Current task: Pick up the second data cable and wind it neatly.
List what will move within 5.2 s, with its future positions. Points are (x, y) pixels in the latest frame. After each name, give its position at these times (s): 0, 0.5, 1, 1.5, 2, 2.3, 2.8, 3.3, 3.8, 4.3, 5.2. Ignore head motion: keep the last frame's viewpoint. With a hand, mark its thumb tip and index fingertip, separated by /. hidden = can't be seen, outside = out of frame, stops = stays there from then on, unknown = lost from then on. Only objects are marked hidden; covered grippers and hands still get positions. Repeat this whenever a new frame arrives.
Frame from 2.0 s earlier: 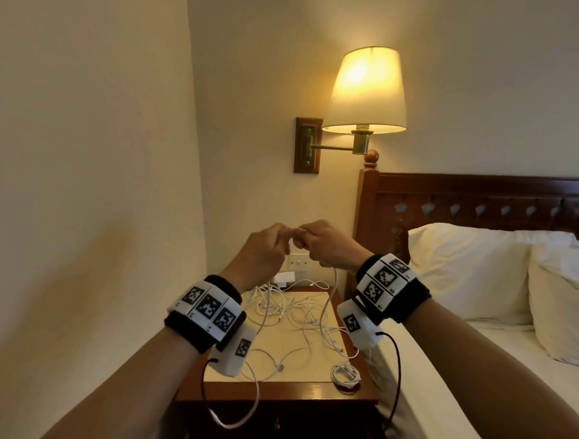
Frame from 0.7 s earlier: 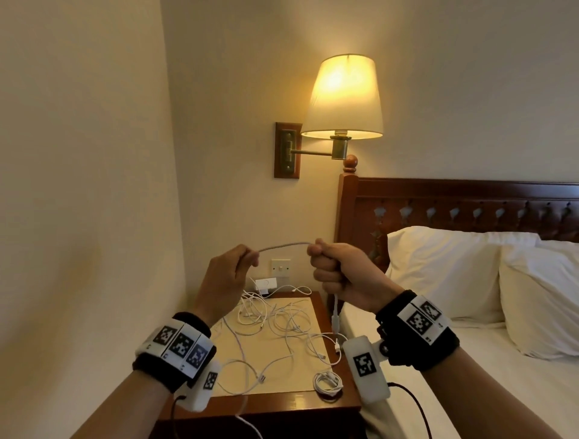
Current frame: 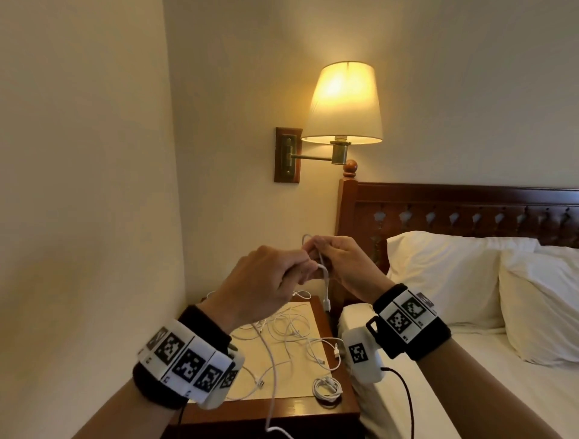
white data cable: (318, 266) (304, 247) (294, 248) (319, 238) (314, 273) (307, 278) (281, 276) (320, 256) (305, 282) (288, 287) (290, 260)
left hand: (317, 264)/(305, 284) (295, 238)/(303, 245) (284, 234)/(287, 253) (259, 290)/(261, 307) (310, 273)/(303, 284) (298, 259)/(293, 267) (275, 250)/(268, 270) (303, 325)/(299, 331) (296, 264)/(288, 271) (292, 254)/(294, 270) (275, 242)/(277, 264)
right hand: (315, 236)/(299, 255) (308, 243)/(297, 257) (306, 242)/(296, 258) (342, 227)/(336, 235) (308, 249)/(291, 265) (303, 251)/(287, 270) (305, 247)/(294, 264) (325, 227)/(310, 242) (299, 251)/(284, 271) (297, 245)/(294, 268) (304, 256)/(302, 257)

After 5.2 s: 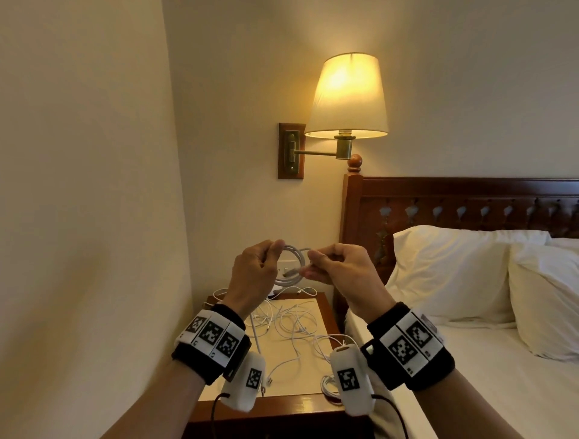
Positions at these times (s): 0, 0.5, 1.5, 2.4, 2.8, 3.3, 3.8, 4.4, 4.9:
white data cable: (297, 258) (293, 283) (285, 279) (331, 252) (304, 253) (311, 243) (293, 251) (288, 256) (305, 258)
left hand: (281, 240)/(283, 262) (278, 239)/(277, 267) (265, 236)/(269, 261) (227, 286)/(229, 297) (274, 281)/(280, 286) (251, 292)/(256, 297) (285, 261)/(295, 259) (305, 269)/(313, 278) (320, 293)/(318, 299)
right hand: (311, 253)/(309, 254) (296, 264)/(307, 267) (301, 265)/(281, 270) (364, 237)/(354, 244) (343, 239)/(334, 243) (350, 232)/(344, 236) (330, 242)/(325, 247) (323, 243)/(315, 255) (328, 236)/(318, 245)

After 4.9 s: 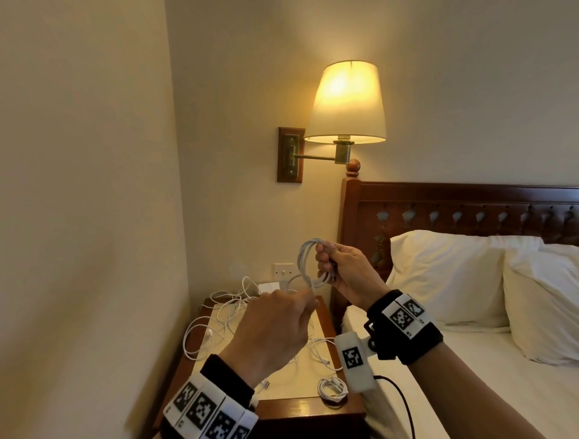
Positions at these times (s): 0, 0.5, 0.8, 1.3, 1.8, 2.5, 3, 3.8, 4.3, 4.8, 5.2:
white data cable: (305, 261) (319, 262) (294, 259) (294, 257) (292, 254) (312, 254) (317, 261) (301, 271) (294, 268) (297, 271) (300, 258)
left hand: (320, 296)/(317, 302) (342, 350)/(331, 374) (331, 318)/(328, 343) (267, 225)/(279, 232) (269, 237)/(276, 252) (338, 329)/(336, 333) (340, 358)/(340, 365) (287, 255)/(287, 253) (281, 247)/(292, 261) (296, 270)/(301, 279) (298, 268)/(298, 263)
right hand: (327, 240)/(318, 248) (330, 241)/(322, 246) (321, 236)/(311, 246) (328, 243)/(315, 255) (331, 236)/(323, 245) (334, 231)/(324, 239) (326, 235)/(316, 240) (324, 241)/(310, 259) (319, 239)/(307, 254) (317, 244)/(306, 257) (325, 241)/(311, 252)

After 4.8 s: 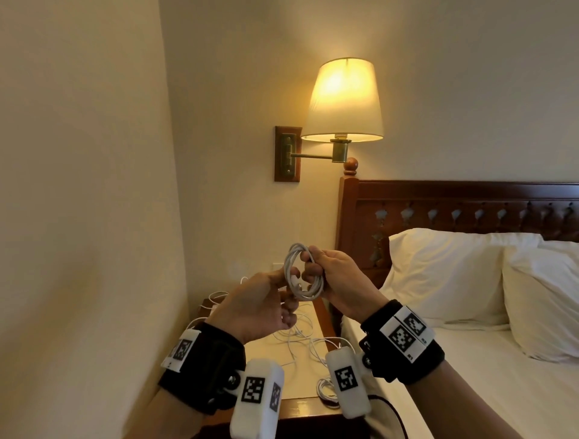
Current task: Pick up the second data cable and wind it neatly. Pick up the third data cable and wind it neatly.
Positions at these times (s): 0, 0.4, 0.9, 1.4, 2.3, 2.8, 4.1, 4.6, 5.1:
white data cable: (292, 272) (295, 258) (300, 266) (286, 274) hidden hidden (293, 392) stops
white data cable: (290, 360) (290, 360) (290, 360) (290, 360) (290, 360) (290, 360) hidden (278, 228) (263, 203)
left hand: (291, 271)/(296, 280) (293, 269)/(294, 263) (278, 278)/(285, 287) (284, 284)/(288, 278) unknown
right hand: (312, 244)/(301, 258) (320, 241)/(306, 252) (326, 243)/(316, 256) (313, 250)/(301, 265) unknown

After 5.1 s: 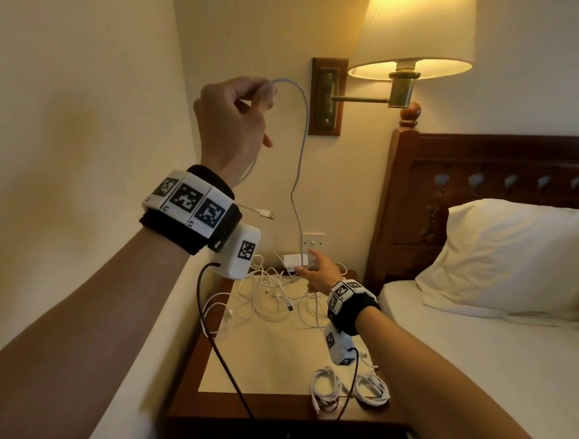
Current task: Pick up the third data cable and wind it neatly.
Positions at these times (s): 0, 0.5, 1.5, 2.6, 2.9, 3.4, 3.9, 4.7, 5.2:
white data cable: (299, 163) (246, 154) (286, 180) (299, 210) (290, 216) (324, 126) (251, 260) (244, 211) (306, 222)
left hand: (269, 84)/(275, 87) (100, 2)/(119, 14) (259, 147)/(260, 152) (265, 211)/(270, 229) (249, 204)/(252, 221) (288, 147)/(301, 169) (150, 181)/(164, 202) (78, 154)/(110, 171) (299, 214)/(302, 236)
right hand: (295, 267)/(309, 250) (311, 261)/(309, 269) (309, 220)/(302, 226) (327, 220)/(323, 226) (330, 220)/(333, 242) (336, 215)/(337, 204) (355, 296)/(345, 344) (382, 256)/(396, 304) (316, 197)/(319, 244)

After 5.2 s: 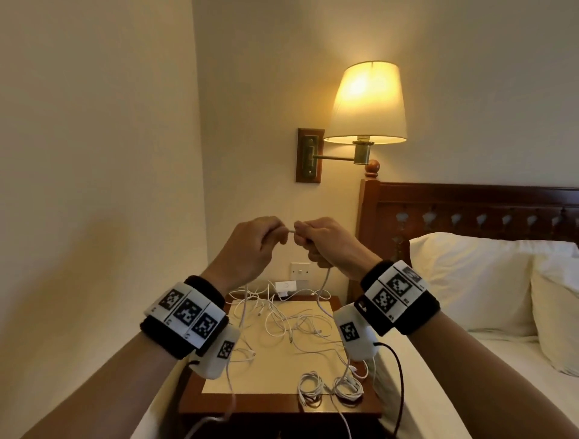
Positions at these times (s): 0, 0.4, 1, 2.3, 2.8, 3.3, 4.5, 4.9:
white data cable: (291, 232) (273, 239) (301, 248) (295, 242) (323, 237) (346, 252) (354, 228) (341, 256)
left hand: (287, 227)/(289, 240) (204, 218)/(212, 230) (293, 241)/(291, 257) (253, 225)/(252, 244) (265, 285)/(261, 304) (341, 238)/(329, 259) (293, 290)/(287, 306) (339, 267)/(331, 279)
right hand: (297, 219)/(298, 243) (337, 250)/(342, 273) (309, 237)/(313, 259) (338, 247)/(341, 263) (379, 220)/(372, 230) (334, 232)/(319, 250) (375, 212)/(370, 221) (336, 232)/(325, 250)

